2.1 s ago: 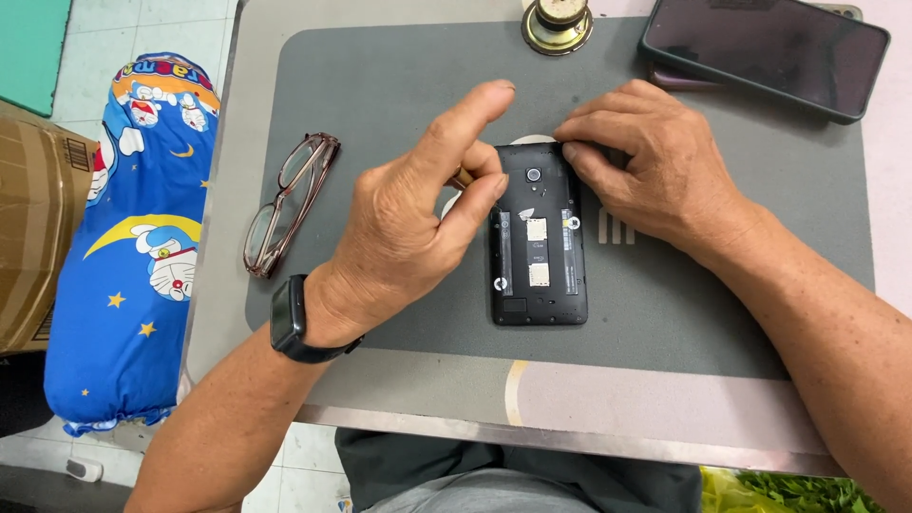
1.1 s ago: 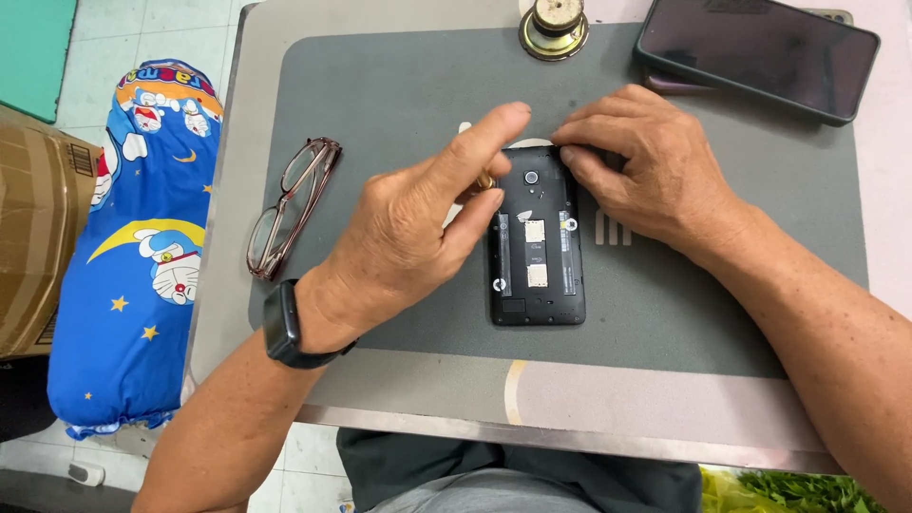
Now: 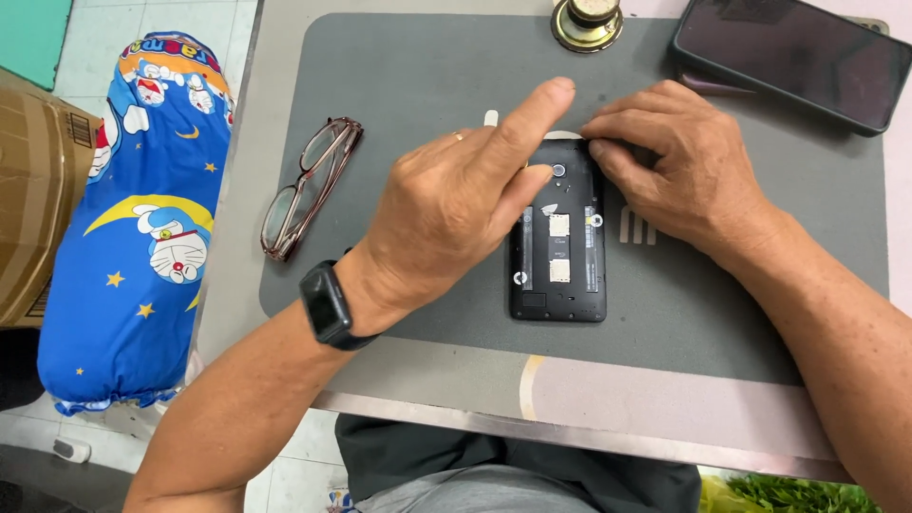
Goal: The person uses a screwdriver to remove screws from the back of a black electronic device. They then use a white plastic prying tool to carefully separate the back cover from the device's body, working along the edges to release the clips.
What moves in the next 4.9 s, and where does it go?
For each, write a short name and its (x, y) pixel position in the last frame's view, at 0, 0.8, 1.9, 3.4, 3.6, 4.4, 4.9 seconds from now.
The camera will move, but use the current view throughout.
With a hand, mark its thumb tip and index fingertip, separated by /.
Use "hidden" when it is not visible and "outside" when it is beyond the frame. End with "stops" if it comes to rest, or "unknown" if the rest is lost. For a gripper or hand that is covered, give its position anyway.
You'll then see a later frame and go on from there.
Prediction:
left hand: (544, 152)/(554, 95) (547, 129)/(559, 116) (527, 165)/(580, 111) (509, 184)/(550, 118) (510, 185)/(549, 120) (511, 176)/(538, 127) (514, 179)/(538, 130)

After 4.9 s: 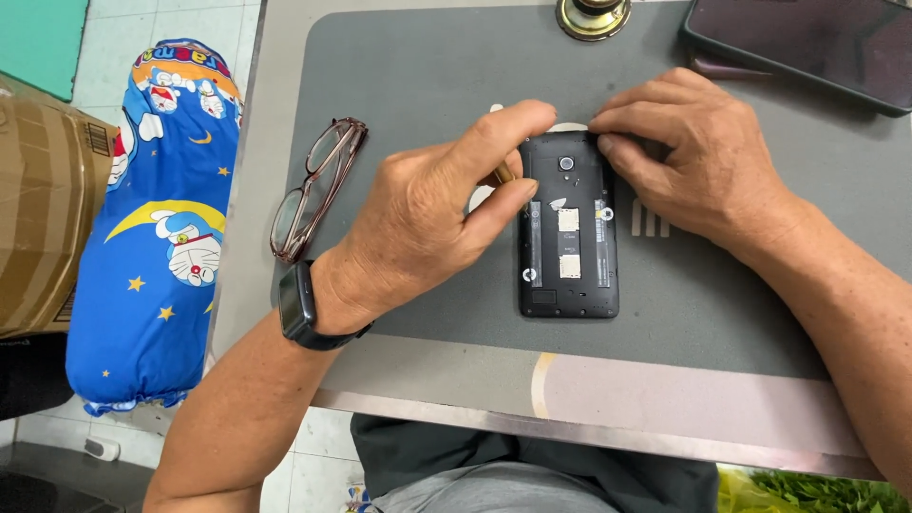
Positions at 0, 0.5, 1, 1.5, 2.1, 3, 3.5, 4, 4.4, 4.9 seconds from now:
small brass screwdriver: (504, 172) (514, 186) (516, 185) (513, 178) (522, 184) (507, 177) (508, 178) (527, 188) (502, 159) hidden
left hand: (521, 174)/(543, 123) (511, 189)/(567, 139) (515, 189)/(562, 126) (500, 188)/(562, 129) (511, 196)/(580, 129) (531, 171)/(556, 110) (546, 164)/(548, 108) (564, 172)/(571, 106) (557, 175)/(575, 112) (524, 193)/(601, 154)

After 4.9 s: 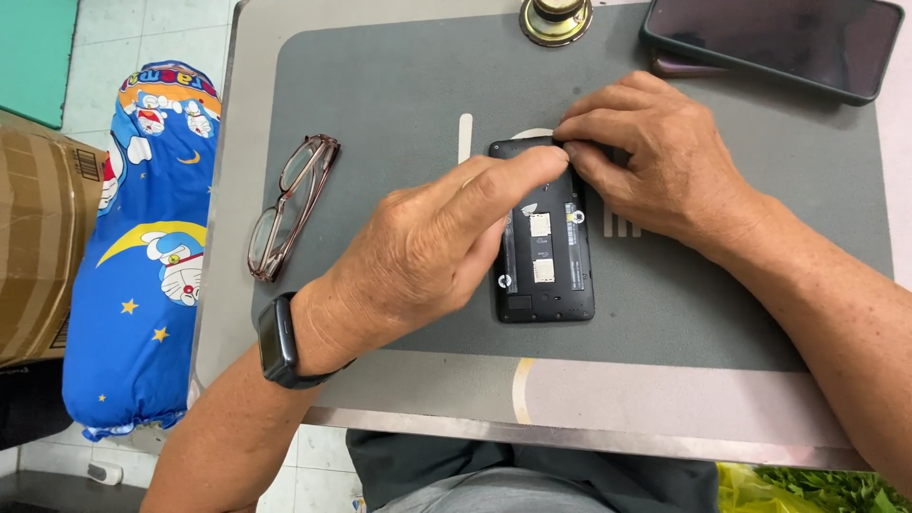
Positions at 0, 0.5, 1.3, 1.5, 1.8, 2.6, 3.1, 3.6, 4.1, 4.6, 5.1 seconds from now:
left hand: (486, 202)/(551, 162) (487, 189)/(528, 150) (497, 194)/(535, 160) (480, 202)/(528, 145) (518, 191)/(520, 141) (489, 187)/(522, 130) (493, 199)/(528, 134) (482, 205)/(530, 137) (488, 185)/(513, 119) (481, 207)/(531, 144) (482, 197)/(525, 137)

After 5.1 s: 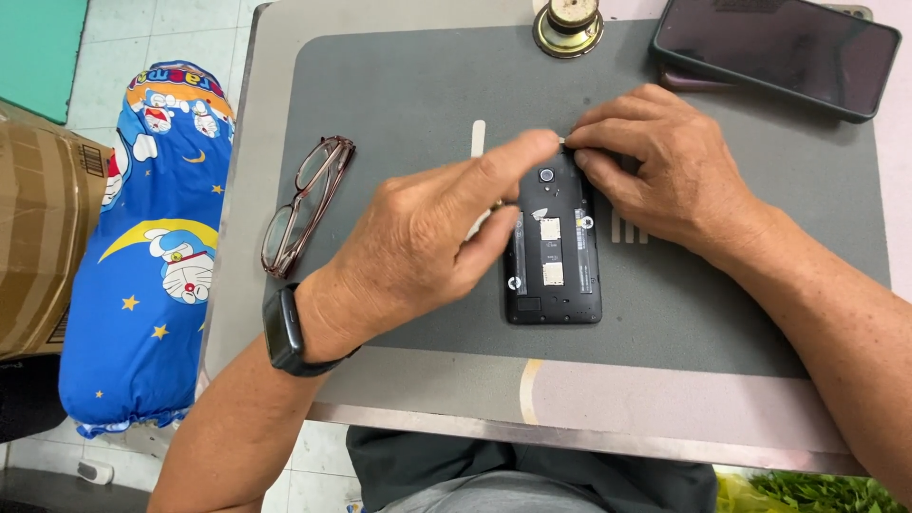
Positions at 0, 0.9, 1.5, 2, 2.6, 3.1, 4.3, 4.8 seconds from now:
left hand: (497, 201)/(544, 144) (488, 183)/(509, 122) (516, 204)/(551, 155) (503, 207)/(546, 140) (523, 199)/(521, 120) (535, 201)/(519, 133) (504, 210)/(543, 166) (493, 218)/(560, 171)
right hand: (580, 149)/(569, 142) (575, 261)/(547, 167) stops

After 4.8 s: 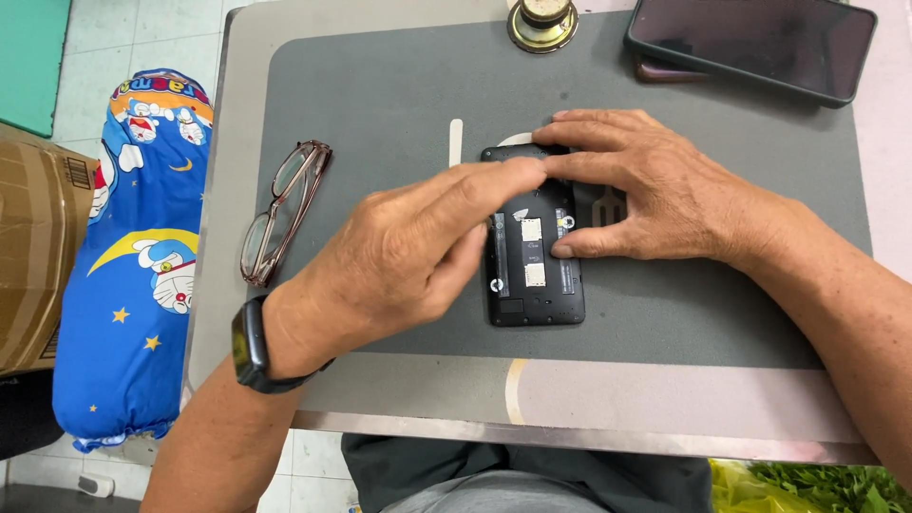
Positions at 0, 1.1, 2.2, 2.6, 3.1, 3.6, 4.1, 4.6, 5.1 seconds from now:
small brass screwdriver: hidden (462, 211) (470, 209) (473, 208) (454, 237) (432, 270) (427, 289) (431, 289) (437, 290)
black phone with exposed back: (533, 235) (533, 235) (533, 235) (533, 235) (532, 234) (532, 221) (534, 208) stops
left hand: (469, 219)/(532, 171) (489, 191)/(486, 142) (474, 193)/(497, 130) (488, 196)/(504, 127) (477, 205)/(520, 149) (443, 249)/(453, 193) (436, 278)/(445, 230) (439, 280)/(453, 232) (441, 280)/(460, 233)
right hand: (561, 254)/(529, 168) (563, 250)/(534, 169) (551, 323)/(507, 203) (552, 321)/(508, 206) (546, 344)/(504, 206) (546, 328)/(512, 202) (549, 313)/(514, 196) stops

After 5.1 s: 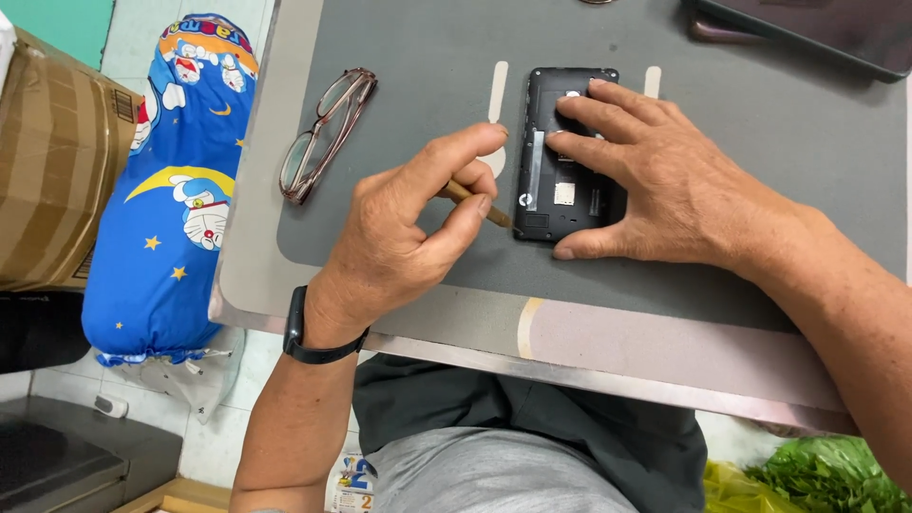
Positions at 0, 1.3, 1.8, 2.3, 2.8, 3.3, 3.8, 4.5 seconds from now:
small brass screwdriver: (469, 201) (506, 202) (507, 197) (507, 191) (504, 205) (510, 197) (516, 190) (511, 197)
left hand: (472, 197)/(499, 141) (522, 199)/(552, 144) (528, 171)/(559, 153) (557, 194)/(556, 158) (529, 188)/(570, 188) (522, 218)/(591, 189) (539, 169)/(538, 135) (524, 183)/(536, 136)

